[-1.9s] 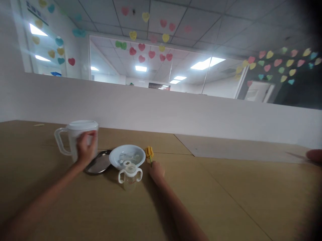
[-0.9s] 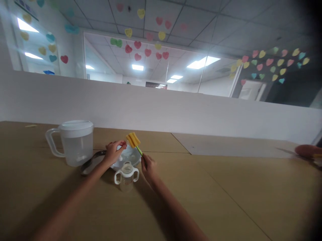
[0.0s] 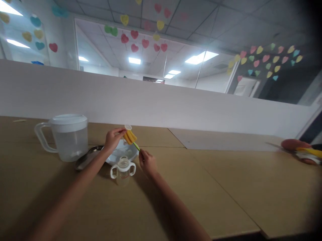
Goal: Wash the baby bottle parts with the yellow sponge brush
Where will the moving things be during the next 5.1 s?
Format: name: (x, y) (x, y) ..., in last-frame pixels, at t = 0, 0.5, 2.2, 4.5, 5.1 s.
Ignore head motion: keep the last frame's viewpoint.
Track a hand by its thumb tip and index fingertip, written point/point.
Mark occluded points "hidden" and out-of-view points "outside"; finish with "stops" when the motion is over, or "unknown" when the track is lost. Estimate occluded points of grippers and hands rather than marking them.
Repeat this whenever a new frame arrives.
left hand: (126, 130)/(125, 129) (126, 129)/(124, 129) (120, 132)/(119, 128) (121, 145)/(124, 143) (122, 147)/(125, 146)

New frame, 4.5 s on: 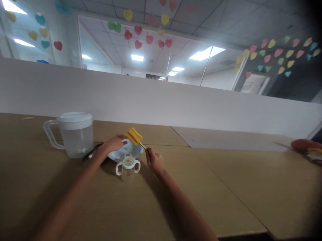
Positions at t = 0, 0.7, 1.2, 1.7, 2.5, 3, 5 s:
yellow sponge brush with green handle: (139, 143) (140, 142) (139, 144) (140, 143) (142, 142) (143, 141) (149, 139)
clear silicone bottle nipple: hidden (125, 142) (127, 132) (128, 131) hidden hidden hidden
white bottle collar ring: (128, 155) (128, 155) (128, 155) (128, 155) (128, 155) (128, 155) (100, 154)
left hand: (126, 143)/(128, 140) (126, 145)/(129, 144) (126, 133)/(126, 131) (131, 131)/(128, 129) unknown
right hand: (146, 151)/(145, 151) (147, 152)/(146, 151) (146, 153)/(144, 154) (147, 152)/(144, 152) (148, 151)/(146, 151) (149, 150)/(147, 150) (152, 147)/(149, 149)

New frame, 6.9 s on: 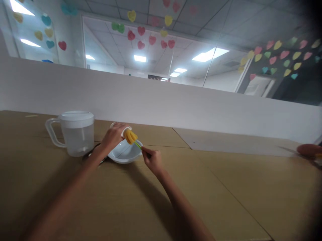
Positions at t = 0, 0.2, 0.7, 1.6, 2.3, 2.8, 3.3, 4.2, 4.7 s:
yellow sponge brush with green handle: (136, 143) (138, 147) (139, 146) (152, 152) stops
clear baby bottle with white handles: (120, 131) (134, 140) (133, 142) (120, 134) (138, 167) (134, 168) stops
left hand: (125, 135)/(130, 129) (134, 142)/(141, 139) (135, 145)/(140, 142) (126, 136)/(126, 128) (141, 172)/(144, 161) (139, 161)/(142, 150) (126, 149)/(129, 149) (98, 151)/(104, 149) (104, 148)/(106, 147)
right hand: (143, 151)/(139, 148) (143, 152)/(140, 148) (144, 151)/(143, 151) (156, 156)/(155, 158) (155, 157)/(154, 159) (155, 157)/(154, 159) (154, 157)/(153, 159) (171, 142)/(163, 146) (168, 141)/(162, 146)

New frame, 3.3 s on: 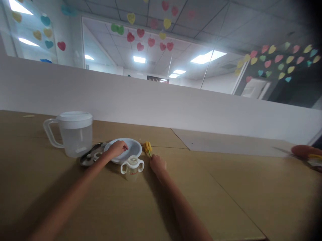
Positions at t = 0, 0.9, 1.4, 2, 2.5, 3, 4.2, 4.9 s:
weighted bottle straw with round disc: hidden hidden hidden (104, 134) (124, 133) (124, 133) (127, 134) (128, 135)
thin wire straw brush: hidden (158, 147) (158, 146) (158, 146) (137, 131) (137, 132) (141, 131) (143, 131)
left hand: (124, 150)/(128, 150) (96, 152)/(102, 150) (102, 149)/(104, 148) (101, 138)/(102, 138) (124, 135)/(124, 137) (124, 134)/(122, 136) (128, 134)/(123, 138) unknown
right hand: (152, 158)/(151, 160) (169, 143)/(161, 147) (166, 142)/(160, 147) (167, 142)/(159, 146) (148, 129)/(139, 138) (145, 129)/(138, 139) (150, 124)/(142, 136) (153, 123)/(145, 135)

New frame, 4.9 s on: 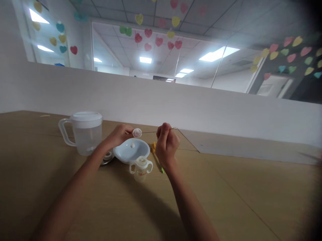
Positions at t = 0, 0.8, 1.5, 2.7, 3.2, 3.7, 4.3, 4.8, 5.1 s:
weighted bottle straw with round disc: (137, 136) (139, 137) (141, 138) (136, 137) (137, 135) (138, 139) (143, 140) (141, 137) (141, 138)
thin wire straw brush: (154, 132) (146, 135) (150, 132) (161, 130) (163, 129) (154, 140) (154, 135) (149, 130) (147, 133)
right hand: (165, 124)/(156, 137) (143, 128)/(141, 139) (156, 122)/(151, 133) (179, 119)/(167, 129) (184, 117)/(172, 127) (167, 128)/(157, 136) (166, 125)/(159, 132) (153, 122)/(151, 121) (147, 128)/(145, 127)

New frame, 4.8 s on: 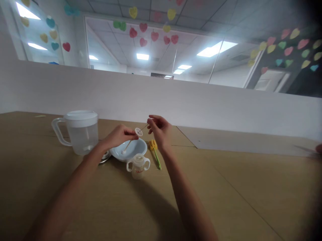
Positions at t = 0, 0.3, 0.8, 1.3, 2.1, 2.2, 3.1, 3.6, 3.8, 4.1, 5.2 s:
weighted bottle straw with round disc: (137, 135) (137, 135) (138, 133) (141, 139) (143, 137) (143, 134) (143, 134) (139, 134) (140, 133) (130, 133) (135, 133)
thin wire straw brush: (144, 127) (142, 130) (146, 128) (144, 134) (146, 134) (146, 130) (146, 131) (144, 131) (148, 127) (173, 118) (132, 148)
left hand: (139, 137)/(137, 140) (138, 138)/(138, 140) (139, 136)/(138, 141) (141, 143)/(137, 150) (135, 143)/(139, 143) (135, 142)/(140, 139) (135, 141)/(140, 140) (139, 136)/(141, 135) (139, 135)/(141, 133) (129, 133)/(129, 134) (135, 135)/(137, 135)
right hand: (148, 119)/(146, 118) (142, 125)/(141, 124) (150, 120)/(148, 119) (144, 121)/(145, 128) (147, 121)/(146, 128) (149, 120)/(148, 127) (148, 121)/(148, 128) (150, 120)/(148, 127) (157, 116)/(154, 123) (189, 110)/(184, 116) (139, 130)/(139, 129)

